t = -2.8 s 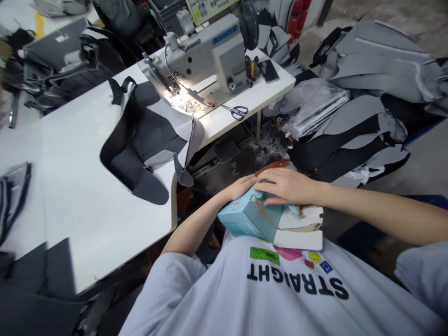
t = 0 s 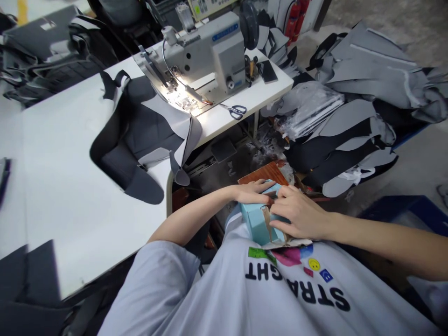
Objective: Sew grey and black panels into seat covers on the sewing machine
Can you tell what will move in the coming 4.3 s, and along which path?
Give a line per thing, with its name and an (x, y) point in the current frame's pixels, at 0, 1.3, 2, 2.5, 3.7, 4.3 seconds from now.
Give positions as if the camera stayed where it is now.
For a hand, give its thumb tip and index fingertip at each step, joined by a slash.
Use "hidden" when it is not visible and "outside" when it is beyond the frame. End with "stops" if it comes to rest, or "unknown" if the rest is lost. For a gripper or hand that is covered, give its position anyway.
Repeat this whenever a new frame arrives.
light blue cardboard box: (265, 219) (253, 204) (265, 201) (268, 199) (259, 192) (250, 186)
light blue cardboard strip: hidden hidden (280, 198) (278, 150) hidden hidden
left hand: (271, 205)/(275, 184) (254, 180)/(255, 177) (274, 186)/(270, 174) (272, 184)/(271, 176) (235, 170)/(246, 180) (225, 190)/(237, 185)
right hand: (270, 222)/(280, 220) (255, 188)/(259, 194) (288, 202)/(281, 208) (288, 183)/(283, 166) (280, 186)/(278, 159) (282, 201)/(273, 169)

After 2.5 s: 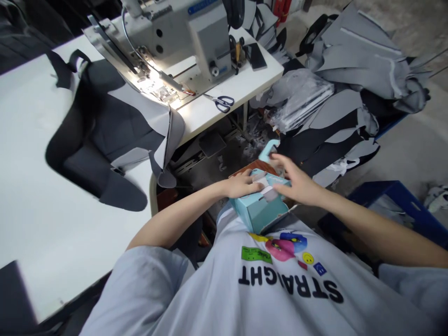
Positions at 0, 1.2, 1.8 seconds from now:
light blue cardboard box: (260, 202) (251, 194) (241, 187)
left hand: (263, 186)/(263, 175) (224, 172)/(236, 180) (215, 192)/(228, 185)
right hand: (280, 186)/(274, 167) (272, 188)/(269, 159) (274, 204)/(265, 170)

